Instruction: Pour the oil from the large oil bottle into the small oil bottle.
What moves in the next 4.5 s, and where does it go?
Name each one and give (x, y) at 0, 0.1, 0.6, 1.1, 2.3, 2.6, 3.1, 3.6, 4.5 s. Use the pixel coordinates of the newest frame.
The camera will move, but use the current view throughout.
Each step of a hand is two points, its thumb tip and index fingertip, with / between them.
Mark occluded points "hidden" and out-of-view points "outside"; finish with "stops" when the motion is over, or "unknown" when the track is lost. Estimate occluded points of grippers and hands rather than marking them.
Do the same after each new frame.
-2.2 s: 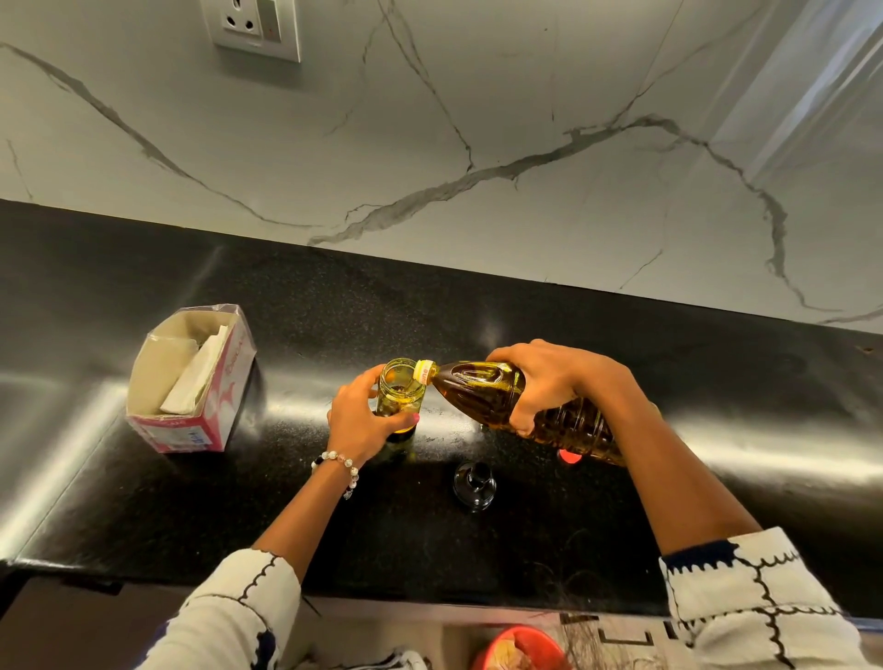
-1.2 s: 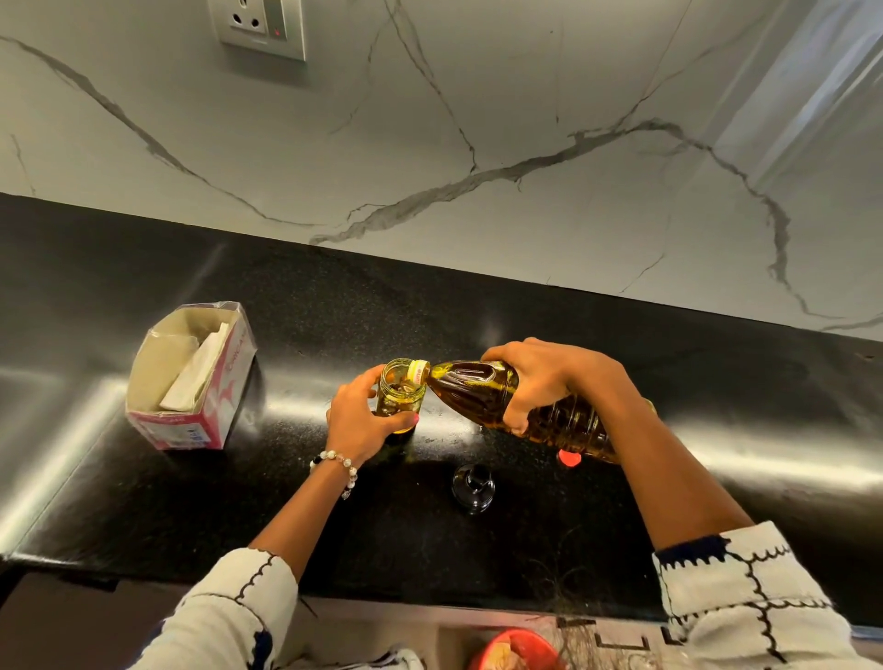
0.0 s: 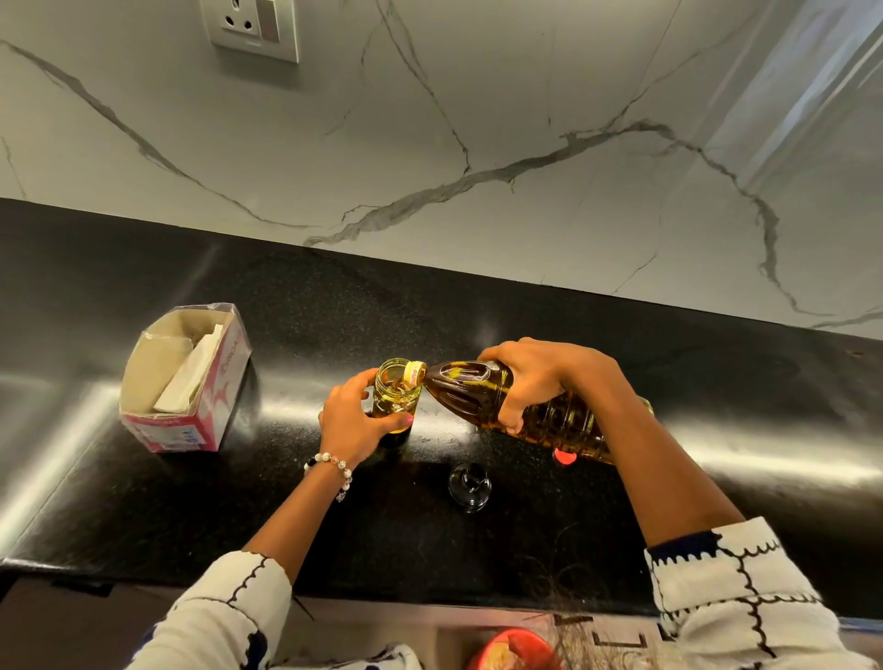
large plastic oil bottle: (527, 407) (528, 407) (529, 407) (529, 408) (533, 410) (534, 409) (532, 411) (530, 416) (518, 426)

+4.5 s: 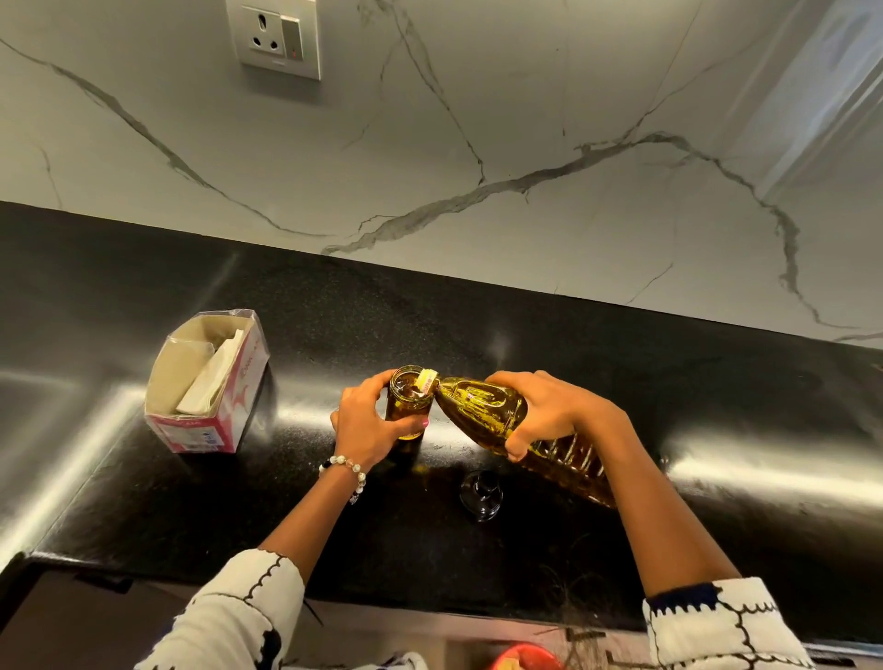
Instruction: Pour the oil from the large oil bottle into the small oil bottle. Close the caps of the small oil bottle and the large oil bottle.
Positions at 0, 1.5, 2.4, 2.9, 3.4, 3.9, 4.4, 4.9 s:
large plastic oil bottle: (527, 434) (542, 373) stops
black dispenser cap: (481, 496) (481, 496) (481, 496) (477, 491) (463, 399) (420, 371) (409, 382) (409, 380)
right hand: (509, 450)/(484, 383) (503, 378)/(569, 340) (532, 440)/(538, 439) (450, 503)/(495, 476) (429, 398)/(447, 407) (396, 386)/(421, 376) (383, 404)/(414, 371) (405, 408)/(399, 352)

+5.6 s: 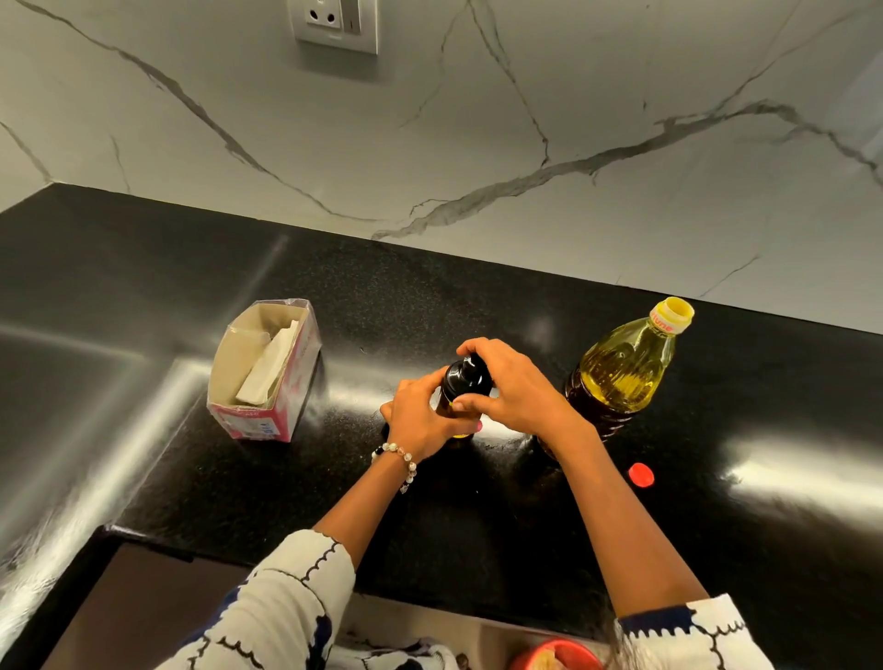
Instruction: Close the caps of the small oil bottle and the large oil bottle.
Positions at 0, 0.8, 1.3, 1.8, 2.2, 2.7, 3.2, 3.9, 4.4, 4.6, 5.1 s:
large plastic oil bottle: (618, 374) (618, 374) (618, 374) (618, 374) (618, 374) (618, 374) (618, 374) (618, 374) (618, 374) (618, 374) (621, 395)
red bottle cap: (640, 475) (640, 475) (640, 475) (640, 475) (640, 475) (640, 475) (640, 475) (638, 474) (674, 445) (729, 382) (703, 313)
left hand: (484, 418)/(465, 372) (484, 419)/(465, 368) (483, 420)/(465, 369) (478, 419)/(464, 367) (475, 421)/(461, 370) (484, 421)/(464, 369) (483, 425)/(461, 378) (565, 425)/(565, 424) (636, 386)/(596, 352) (686, 375)/(630, 305) (694, 360)/(665, 306)
right hand: (453, 401)/(458, 354) (457, 407)/(469, 321) (455, 408)/(482, 308) (455, 405)/(472, 331) (449, 404)/(478, 336) (453, 407)/(469, 349) (452, 408)/(477, 359) (633, 474)/(642, 457) (664, 446)/(658, 418) (727, 373)/(731, 353) (706, 321)/(705, 306)

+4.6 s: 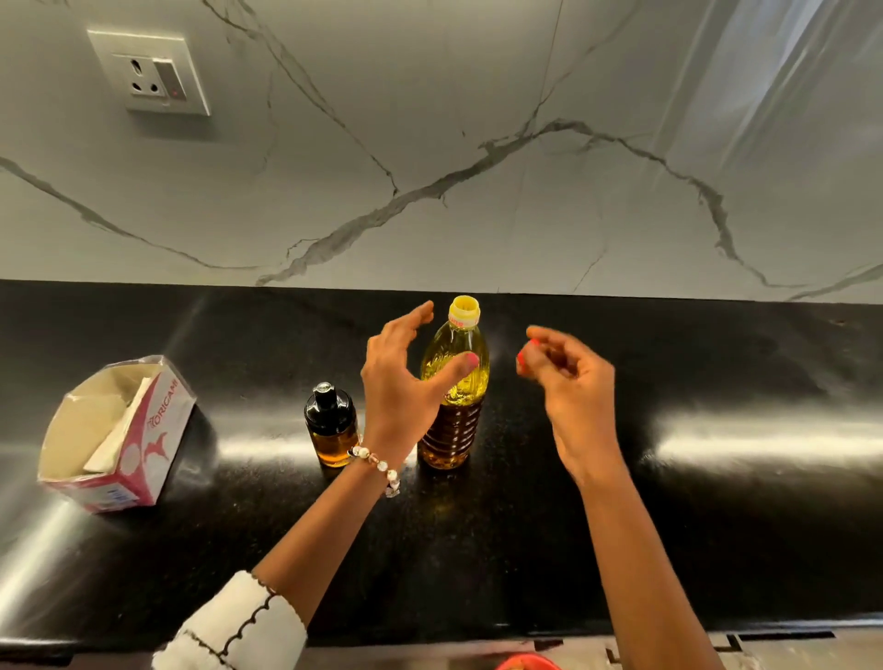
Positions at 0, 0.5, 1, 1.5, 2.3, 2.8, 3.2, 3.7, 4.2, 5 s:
red bottle cap: (526, 356) (463, 299) (467, 295) stops
left hand: (474, 356)/(432, 302) (481, 342)/(461, 298) (480, 347)/(464, 307) stops
right hand: (528, 349)/(530, 330) (469, 306)/(476, 293) (466, 305)/(458, 273) (477, 309)/(444, 287) (457, 298)/(458, 281) (449, 305)/(460, 289) (443, 300)/(462, 290) (455, 308)/(445, 288) (458, 312)/(441, 279) (450, 304)/(453, 286)

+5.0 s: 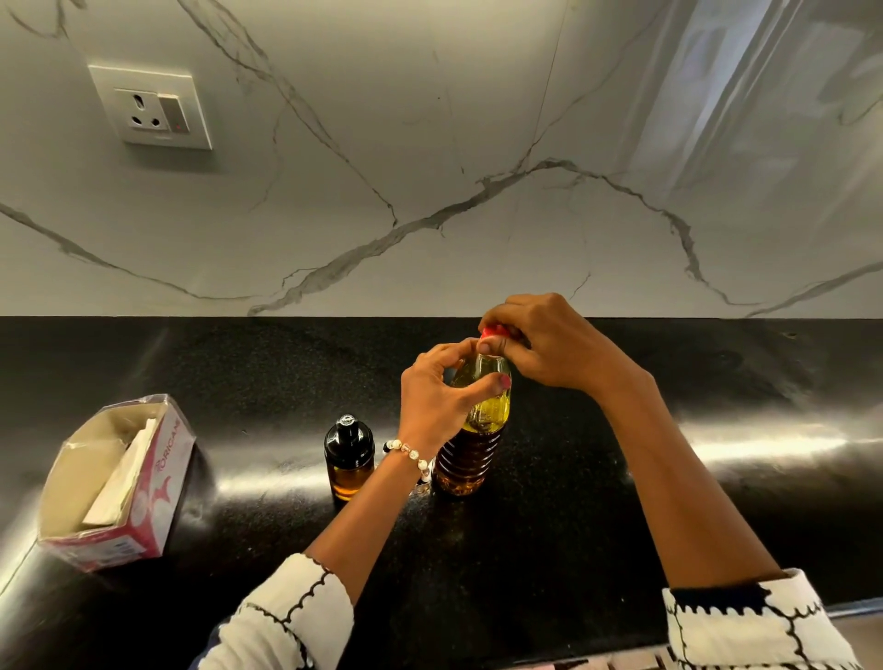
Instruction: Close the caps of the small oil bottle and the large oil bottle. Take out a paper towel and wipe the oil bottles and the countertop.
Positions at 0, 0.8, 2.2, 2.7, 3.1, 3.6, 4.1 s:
large plastic oil bottle: (475, 419) (472, 413) (491, 433) stops
left hand: (512, 376)/(493, 342) (511, 380)/(490, 340) (324, 437)/(329, 426) (55, 515)/(52, 507) (88, 447)/(86, 445) (150, 420)/(135, 431) (131, 414)/(123, 428)
right hand: (482, 340)/(480, 322) (474, 333)/(480, 317) (470, 464)/(450, 488) (201, 471)/(192, 468) (157, 396)/(151, 398) stops

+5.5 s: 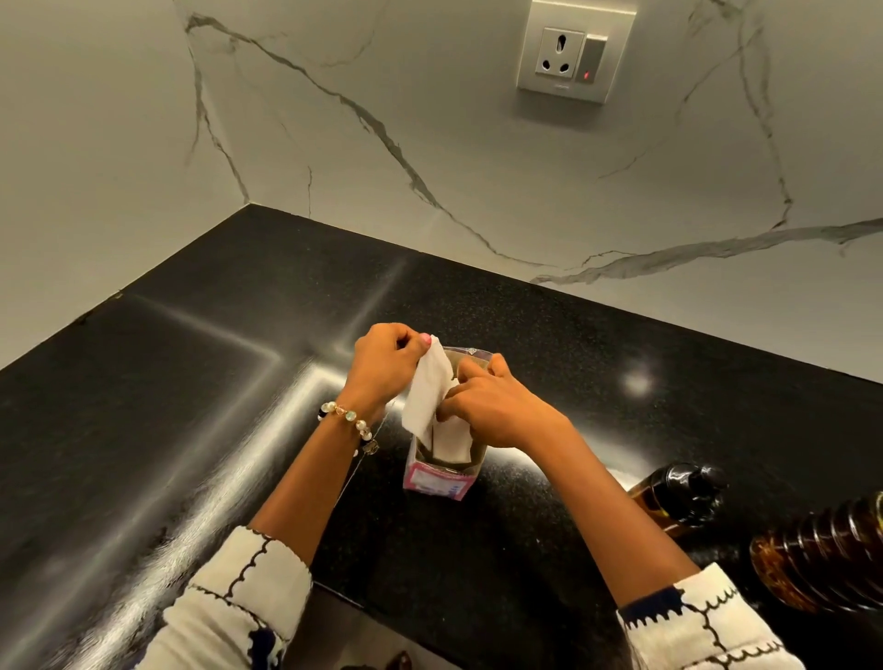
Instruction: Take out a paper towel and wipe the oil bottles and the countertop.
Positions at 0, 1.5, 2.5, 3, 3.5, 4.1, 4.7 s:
large plastic oil bottle: (828, 557) (828, 557) (856, 536) (878, 547) outside outside outside
white paper towel: (428, 391) outside outside outside outside outside outside
left hand: (428, 332)/(430, 349) (839, 484)/(836, 472) outside outside outside outside outside
right hand: (469, 425)/(434, 407) outside outside outside outside outside outside

